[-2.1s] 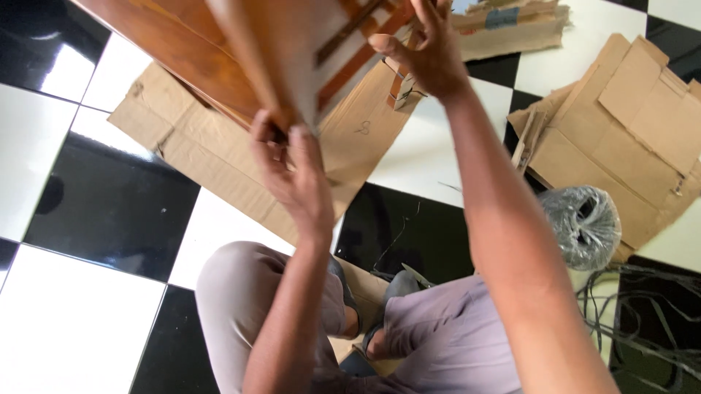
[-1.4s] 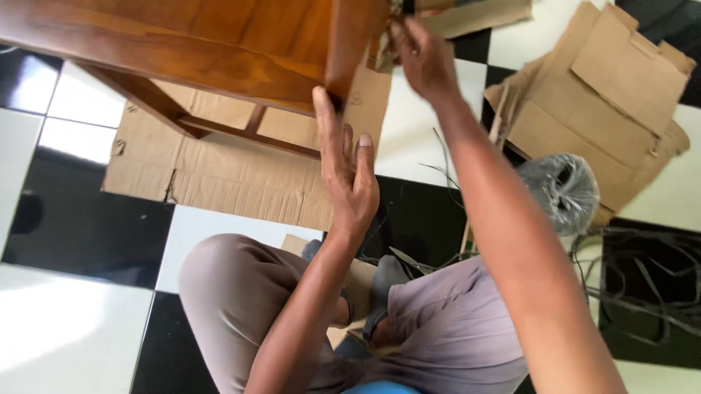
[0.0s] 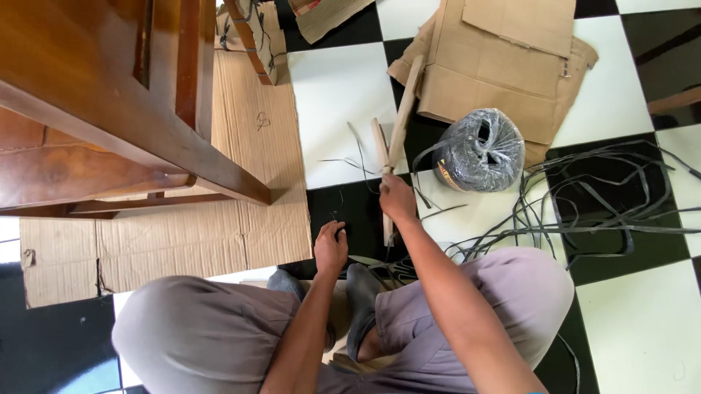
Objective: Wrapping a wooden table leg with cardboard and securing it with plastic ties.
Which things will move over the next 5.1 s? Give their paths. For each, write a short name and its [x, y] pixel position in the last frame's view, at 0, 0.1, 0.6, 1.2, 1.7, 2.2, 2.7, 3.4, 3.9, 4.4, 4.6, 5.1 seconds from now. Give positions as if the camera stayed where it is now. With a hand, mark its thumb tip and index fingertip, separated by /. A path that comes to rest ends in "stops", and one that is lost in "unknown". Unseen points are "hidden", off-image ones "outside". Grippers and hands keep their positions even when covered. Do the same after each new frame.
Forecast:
cardboard strip with blue and red print: outside outside outside outside outside [365, 9] [390, 21] [378, 104] [353, 154] [329, 175] [289, 159] [278, 154]
folded corrugated cardboard strip: hidden hidden hidden outside outside outside outside [363, 43] [373, 103] stops
long corrugated cardboard strip: [332, 16] [332, 16] [332, 16] [332, 16] [332, 16] outside outside [402, 62] [381, 71] [383, 167] [405, 150] [405, 150]
narrow brown cardboard strip: [384, 181] [383, 183] [394, 170] [400, 171] stops
left hand: [340, 230]/[342, 223] [346, 227]/[347, 220] [356, 165]/[359, 156] [370, 117]/[356, 102] [367, 124]/[353, 110] [364, 128]/[350, 115] [366, 110]/[353, 103] [339, 159]/[341, 152] [301, 184]/[320, 160] [325, 179]/[310, 167] [289, 171]/[277, 167] [287, 167]/[264, 142]
right hand: [384, 185]/[385, 174] [383, 192]/[388, 176] [396, 142]/[393, 141] [378, 79]/[379, 62] [356, 40]/[324, 16] [340, 49]/[322, 24] [356, 56]/[360, 57] [377, 154]/[345, 140] [366, 187]/[344, 166] [343, 175]/[334, 166] [305, 165]/[309, 133] [274, 155]/[290, 107]

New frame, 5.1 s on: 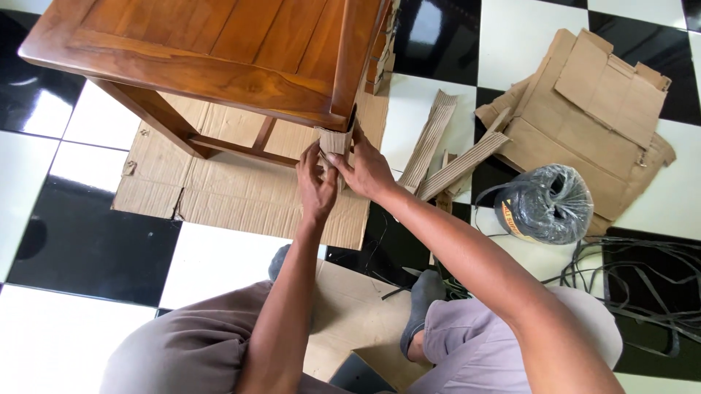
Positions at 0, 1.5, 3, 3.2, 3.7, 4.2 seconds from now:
cardboard strip with blue and red print: [335, 151] [329, 150] [336, 145] [336, 145] [337, 129] [336, 131]
black plastic tie: hidden [377, 178] [371, 190] [372, 190] [369, 111] [364, 129]
left hand: [334, 167]/[321, 141] [332, 186]/[317, 179] [376, 199]/[380, 207] [369, 194]/[370, 199] [360, 127]/[322, 112] [361, 131]/[350, 120]
right hand: [329, 152]/[353, 118] [371, 181]/[382, 177] [374, 192]/[373, 188] [378, 176]/[378, 176] [370, 117]/[372, 119] [344, 136]/[343, 112]

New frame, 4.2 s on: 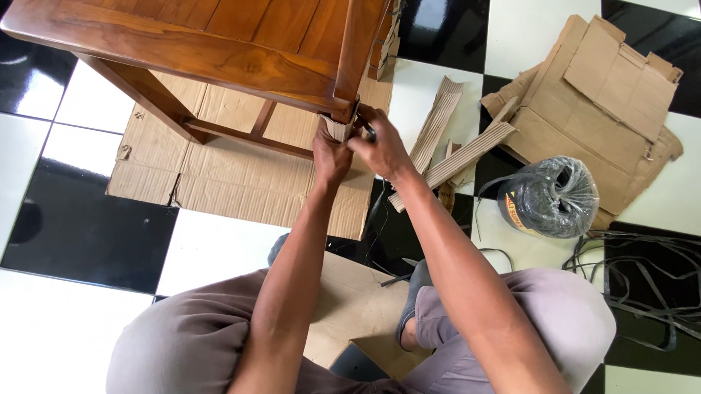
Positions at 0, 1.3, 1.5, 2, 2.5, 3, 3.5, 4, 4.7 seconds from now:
cardboard strip with blue and red print: [338, 131] [340, 139] [341, 140] [342, 137] [348, 132] [345, 134] [344, 139] [344, 140] [341, 150]
black plastic tie: [367, 130] [328, 147] [329, 149] [338, 149] [341, 152] [341, 149] [336, 151] [334, 152] [341, 141]
left hand: [364, 132]/[352, 120] [329, 138]/[328, 137] [331, 138]/[329, 137] [333, 150]/[329, 151] [336, 155]/[336, 157] [330, 161]/[341, 171] [332, 150]/[340, 156] [328, 135]/[334, 138] [320, 131]/[326, 140]
right hand: [346, 137]/[346, 113] [338, 136]/[353, 117] [352, 141]/[351, 132] [339, 155]/[338, 153] [334, 146]/[336, 153] [332, 150]/[333, 151] [333, 165]/[334, 156] [337, 166]/[332, 156] [356, 157]/[349, 153]

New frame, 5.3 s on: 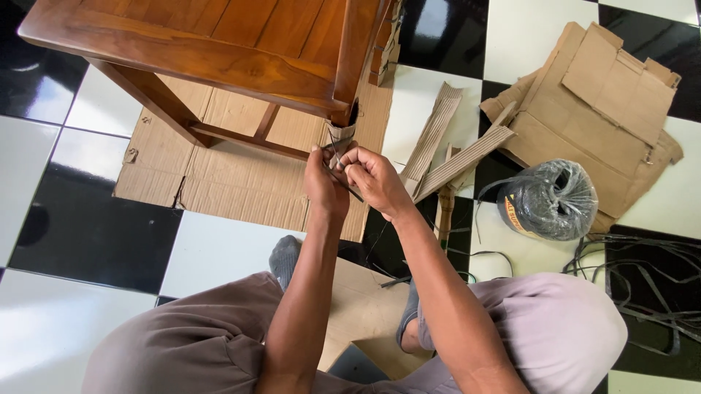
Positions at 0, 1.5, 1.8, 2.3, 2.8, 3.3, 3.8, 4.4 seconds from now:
black plastic tie: [336, 160] [338, 149] [342, 150] [338, 159] [329, 144] [339, 140] [335, 142] [336, 153]
left hand: [311, 146]/[326, 152] [336, 150]/[336, 160] [323, 164]/[323, 174] [313, 165]/[317, 175] [293, 150]/[327, 152] [335, 145]/[336, 150] [340, 160]/[338, 149] [309, 151]/[311, 172]
right hand: [348, 174]/[337, 169] [349, 157]/[347, 156] [351, 155]/[349, 155] [351, 151]/[346, 148] [342, 154]/[342, 158] [346, 149]/[351, 149] [342, 152]/[341, 152] [348, 155]/[352, 150]

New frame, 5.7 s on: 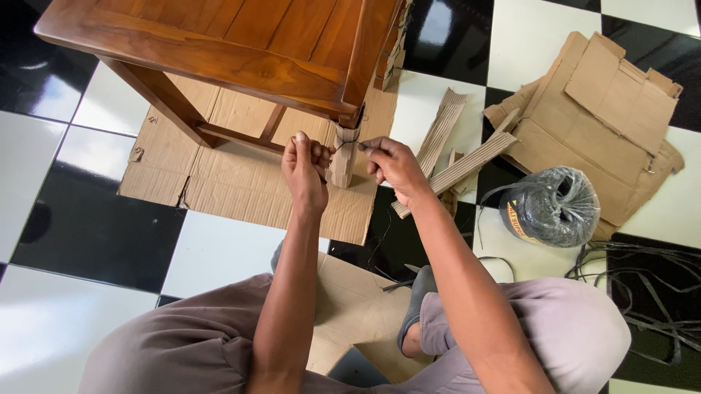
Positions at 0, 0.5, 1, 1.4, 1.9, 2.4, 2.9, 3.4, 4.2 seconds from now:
left hand: [297, 132]/[308, 148] [318, 144]/[325, 164] [339, 140]/[338, 144] [345, 145]/[339, 146] [343, 142]/[348, 149] [345, 149]/[350, 151] [346, 150]/[341, 143] [334, 143]/[333, 145] [309, 128]/[310, 130]
right hand: [368, 154]/[361, 148] [348, 155]/[337, 148] [350, 150]/[345, 152] [349, 157]/[347, 156] [354, 148]/[356, 145] [356, 155]/[347, 145] [352, 157]/[340, 150] [349, 152]/[346, 147] [358, 154]/[358, 154]

